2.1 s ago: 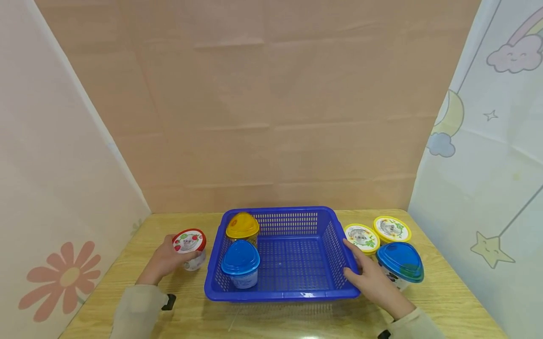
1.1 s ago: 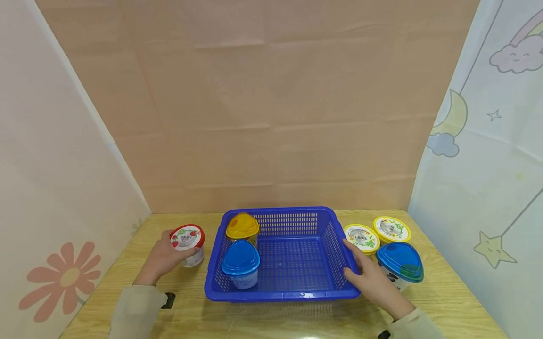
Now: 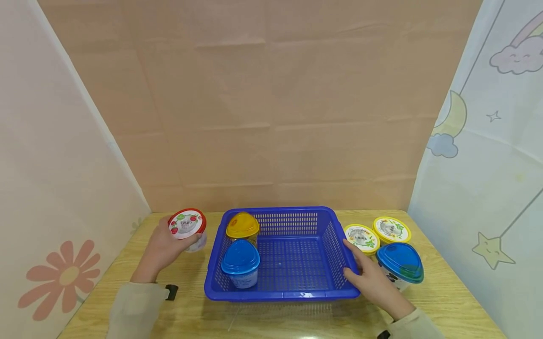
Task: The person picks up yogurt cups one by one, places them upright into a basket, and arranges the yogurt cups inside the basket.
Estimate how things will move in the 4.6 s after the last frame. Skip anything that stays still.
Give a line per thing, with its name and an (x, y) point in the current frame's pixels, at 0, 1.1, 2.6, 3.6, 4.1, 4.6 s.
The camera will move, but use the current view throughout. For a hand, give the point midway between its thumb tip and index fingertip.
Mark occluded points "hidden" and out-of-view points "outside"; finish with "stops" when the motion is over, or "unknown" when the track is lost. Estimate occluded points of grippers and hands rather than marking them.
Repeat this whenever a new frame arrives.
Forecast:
yogurt cup with round red-rimmed lid: (189, 230) (198, 215) (247, 203) (274, 212) (278, 220) (281, 224)
left hand: (188, 229) (198, 213) (249, 201) (277, 210) (282, 215) (283, 222)

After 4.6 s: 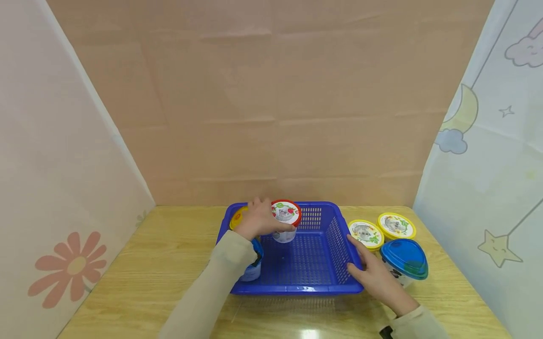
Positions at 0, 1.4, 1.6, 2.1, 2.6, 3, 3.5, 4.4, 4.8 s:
yogurt cup with round red-rimmed lid: (284, 219) (282, 230) (281, 230) (279, 231) stops
left hand: (287, 217) (285, 229) (285, 230) (284, 232) (284, 223) (258, 212) (221, 227) (226, 237) (224, 238)

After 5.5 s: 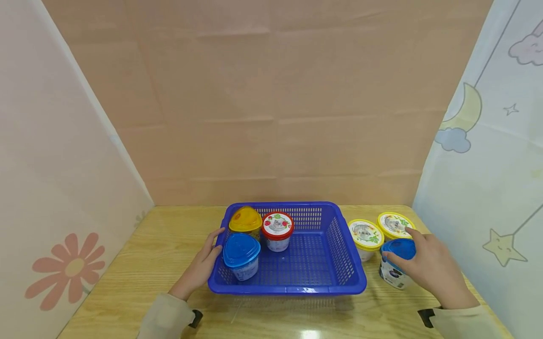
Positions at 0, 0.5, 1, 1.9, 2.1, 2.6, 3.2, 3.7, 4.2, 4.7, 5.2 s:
yogurt cup with triangular blue lid: (399, 263) (399, 263) (398, 263) (401, 265) (402, 263) (401, 256) (394, 242) (374, 233) (346, 225) (324, 225) (298, 236)
right hand: (403, 245) (411, 254) (409, 255) (411, 257) (414, 253) (416, 246) (408, 234) (384, 225) (356, 219) (331, 219) (303, 229)

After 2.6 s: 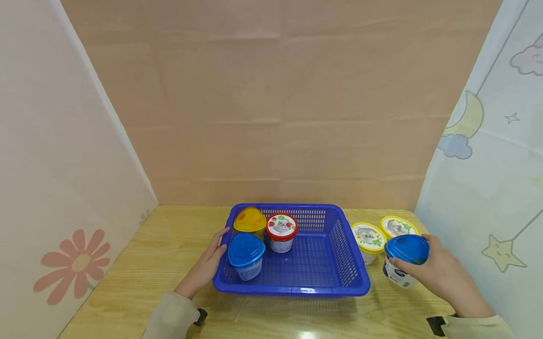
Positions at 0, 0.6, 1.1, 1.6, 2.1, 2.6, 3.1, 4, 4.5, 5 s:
yogurt cup with triangular blue lid: (405, 259) (398, 244) (378, 235) (351, 226) (328, 226) (303, 236) (292, 242) (286, 249) (286, 251) (286, 258)
right hand: (419, 250) (412, 236) (388, 228) (360, 221) (335, 221) (307, 230) (293, 235) (285, 242) (286, 244) (287, 253)

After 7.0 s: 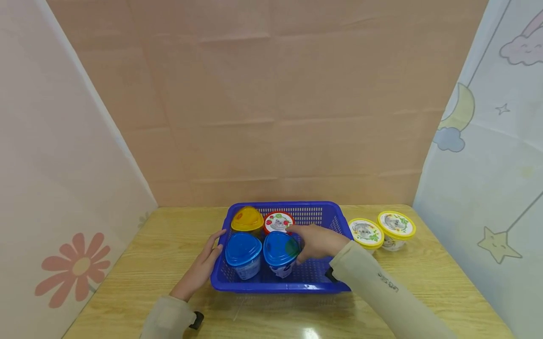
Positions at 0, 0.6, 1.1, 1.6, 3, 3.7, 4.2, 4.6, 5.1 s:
right hand: (295, 250) (348, 222) (381, 235) (377, 239) (374, 237) (377, 236) (380, 235) (384, 234) (387, 229)

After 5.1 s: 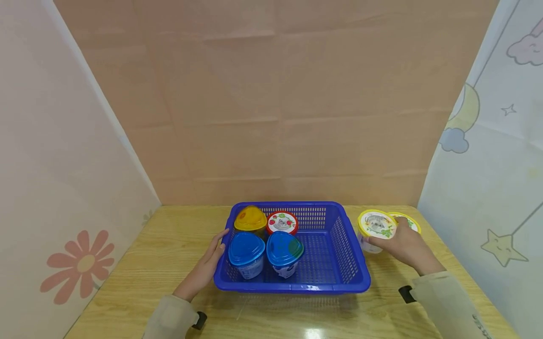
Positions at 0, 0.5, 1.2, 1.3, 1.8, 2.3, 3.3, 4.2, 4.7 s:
yogurt cup with round yellow-rimmed lid: (375, 231) (376, 224) (373, 211) (372, 210) (364, 198) (350, 195) (327, 202) (318, 217) (316, 222)
right hand: (392, 231) (390, 226) (386, 215) (385, 212) (377, 200) (362, 198) (338, 205) (327, 219) (326, 222)

